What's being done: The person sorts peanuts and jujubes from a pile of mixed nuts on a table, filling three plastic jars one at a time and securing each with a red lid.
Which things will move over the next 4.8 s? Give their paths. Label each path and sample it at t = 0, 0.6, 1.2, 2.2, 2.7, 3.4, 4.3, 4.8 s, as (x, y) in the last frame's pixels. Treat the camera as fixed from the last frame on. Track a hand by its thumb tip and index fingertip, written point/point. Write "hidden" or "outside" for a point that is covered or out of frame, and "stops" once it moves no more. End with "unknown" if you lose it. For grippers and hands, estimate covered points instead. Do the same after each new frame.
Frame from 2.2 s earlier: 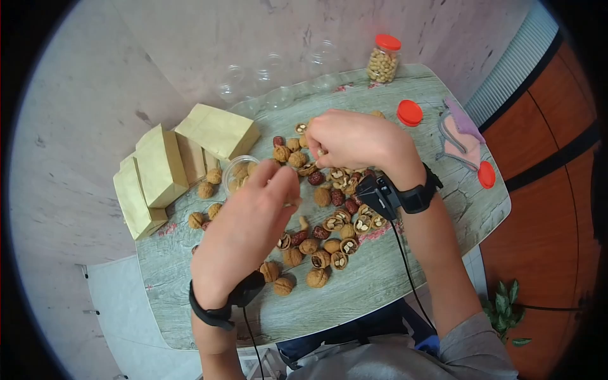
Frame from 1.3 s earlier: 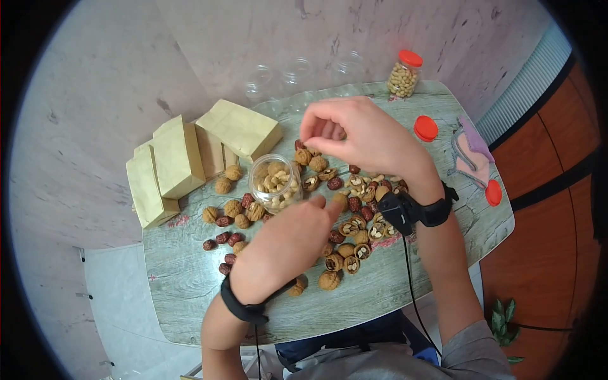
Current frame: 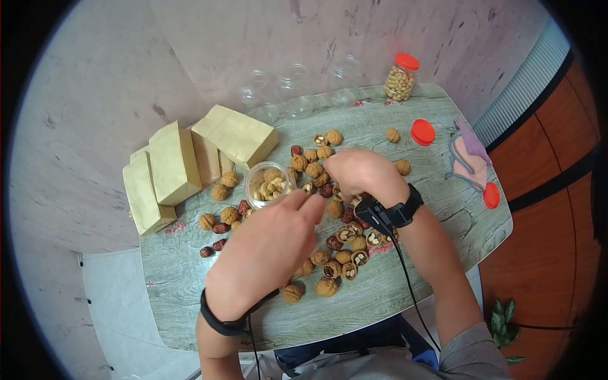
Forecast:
left hand: (310, 234)/(310, 220) (282, 219)/(281, 209) (259, 192)/(255, 184) (312, 217)/(311, 206) (335, 234)/(335, 211) (302, 230)/(303, 204) (266, 205)/(262, 183) (338, 257)/(346, 236)
right hand: (356, 200)/(345, 179) (359, 189)/(346, 178) (358, 185)/(352, 172) (350, 176)/(346, 165) (356, 205)/(348, 186) (346, 197)/(338, 189) (295, 165)/(287, 151) (405, 187)/(403, 174)

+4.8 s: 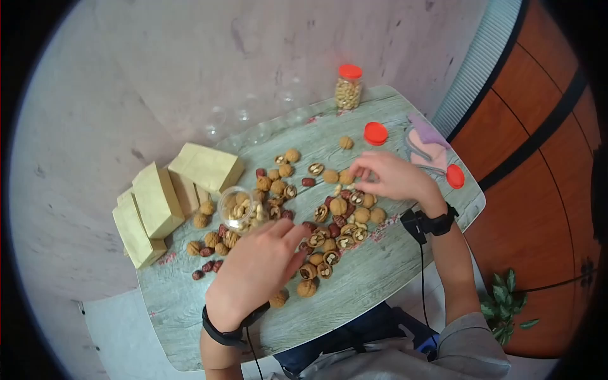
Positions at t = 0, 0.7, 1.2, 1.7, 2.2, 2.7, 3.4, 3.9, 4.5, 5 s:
handful of peanuts: hidden hidden hidden hidden (379, 205) hidden hidden hidden hidden (358, 218)
left hand: (302, 256)/(305, 236) (337, 187)/(335, 183) (362, 205)/(359, 197) (368, 196)/(368, 187) (355, 181)/(349, 174) (358, 216)/(357, 209) (344, 216)/(343, 216) (343, 212)/(344, 208) (318, 206)/(312, 199) (237, 199)/(230, 193)
right hand: (358, 186)/(355, 175) (354, 188)/(349, 180) (376, 202)/(373, 190) (379, 204)/(372, 193) (384, 210)/(382, 199) (378, 223)/(379, 214) (373, 227)/(378, 220) (369, 231)/(377, 223) (367, 233)/(365, 222) (367, 232)/(363, 220)

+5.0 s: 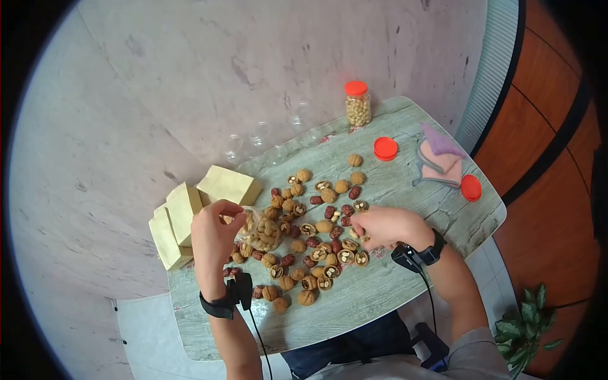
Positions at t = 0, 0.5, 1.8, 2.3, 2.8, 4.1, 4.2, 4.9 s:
clear plastic jar of peanuts: (258, 230) (258, 230) (258, 230) (258, 230) (261, 222) (261, 225) (259, 224) (246, 235)
handful of peanuts: (359, 235) (364, 219) (269, 211) hidden hidden hidden hidden hidden
left hand: (241, 217)/(237, 212) (336, 218)/(333, 208) (222, 218)/(219, 213) (230, 223)/(225, 216) (258, 241)/(242, 209) (257, 242)/(245, 204) (255, 243)/(244, 205) (241, 253)/(232, 219)
right hand: (368, 248)/(365, 236) (366, 228)/(366, 221) (271, 219)/(274, 210) (239, 222)/(232, 211) (334, 236)/(332, 226) (286, 224)/(280, 210) (312, 249)/(304, 230) (298, 219)/(280, 193)

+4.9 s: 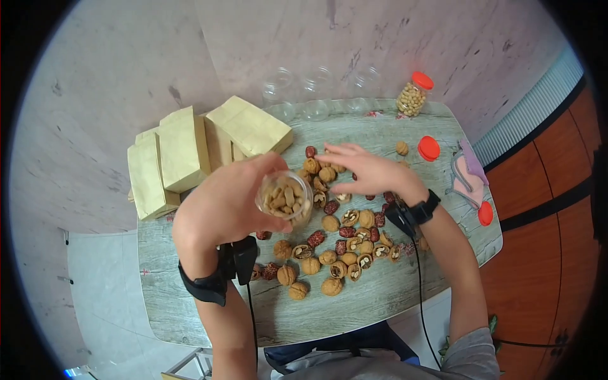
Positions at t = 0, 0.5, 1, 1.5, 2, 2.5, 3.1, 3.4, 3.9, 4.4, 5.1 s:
clear plastic jar of peanuts: (285, 199) (204, 181) (165, 172) (182, 175) (200, 173) (209, 175) (208, 177) (208, 181) (265, 191) (353, 164) (412, 210)
red plastic lid: (429, 147) (429, 147) (429, 147) (429, 147) (430, 156) (425, 158) (396, 239) (388, 249) (427, 190) (437, 141) (460, 141)
left hand: (284, 226)/(277, 173) (228, 198)/(193, 152) (186, 172)/(152, 153) (206, 179)/(169, 150) (220, 180)/(184, 144) (231, 184)/(194, 145) (232, 186)/(193, 149) (233, 192)/(196, 148) (286, 220)/(259, 156) (365, 180)/(342, 116) (396, 195)/(356, 104)
right hand: (337, 192)/(321, 155) (316, 202)/(303, 183) (252, 232)/(240, 206) (411, 140)/(410, 119) (419, 157)/(426, 144) (414, 154)/(427, 147) (389, 256)/(384, 243) (380, 262)/(360, 241) (392, 185)/(400, 170) (384, 103)/(355, 100) (372, 160)/(368, 160)

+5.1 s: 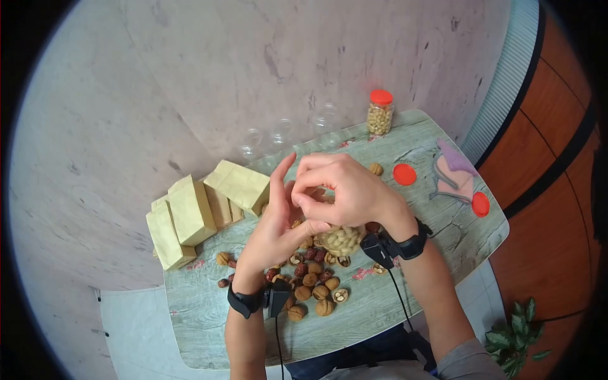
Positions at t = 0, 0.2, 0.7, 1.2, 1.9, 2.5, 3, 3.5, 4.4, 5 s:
clear plastic jar of peanuts: (337, 233) (329, 224) (323, 207) (316, 198) (298, 205) (301, 187) (361, 144) (365, 147) (357, 121) (357, 121)
red plastic lid: (327, 175) (335, 172) (332, 171) (323, 165) (315, 181) (318, 154) (376, 124) (375, 122) (358, 102) (358, 102)
clear plastic jar: (326, 125) (326, 125) (326, 125) (326, 125) (326, 125) (326, 125) (326, 125) (326, 125) (325, 130) (344, 166)
left hand: (332, 222)/(291, 155) (331, 222)/(298, 159) (337, 230)/(324, 189) (333, 228)/(313, 184) (310, 240)/(296, 191) (316, 215)/(281, 169) (280, 211)/(263, 178) (269, 210)/(253, 182) (250, 211)/(235, 187) (256, 226)/(241, 201)
right hand: (303, 200)/(303, 199) (308, 176)/(310, 181) (327, 174)/(293, 153) (321, 153)/(306, 162) (312, 180)/(314, 150) (297, 158)/(320, 155) (355, 126)/(377, 116) (364, 138)/(377, 137) (323, 136)/(328, 125) (355, 180)/(368, 165)

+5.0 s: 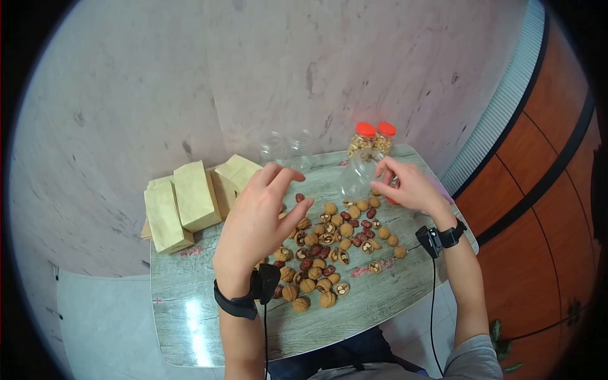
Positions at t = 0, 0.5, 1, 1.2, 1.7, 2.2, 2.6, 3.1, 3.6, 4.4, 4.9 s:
clear plastic jar: (359, 176) (358, 197) (292, 233) (301, 232) (300, 235) stops
handful of red jujubes: hidden hidden hidden hidden (277, 245) (273, 242) (269, 240) (292, 219) hidden hidden hidden
handful of red jujubes: hidden hidden hidden hidden hidden hidden hidden hidden hidden (245, 251) (250, 231)
left hand: (309, 203)/(297, 180) (305, 242)/(298, 227) (281, 281)/(281, 271) (276, 279)/(276, 270) (274, 253)/(277, 246) (272, 249)/(271, 237) (272, 243)/(265, 234) (295, 228)/(281, 218) (242, 261)/(241, 243) (238, 265)/(241, 256) (252, 238)/(256, 226)
right hand: (374, 185)/(383, 176) (381, 209)/(388, 199) (316, 233)/(322, 236) (320, 240)/(330, 234) (313, 237)/(314, 224) (300, 198)/(292, 191) (304, 194)/(302, 188) (306, 212)/(303, 197) (311, 210)/(312, 196) (346, 203)/(342, 194) (317, 212)/(315, 198)

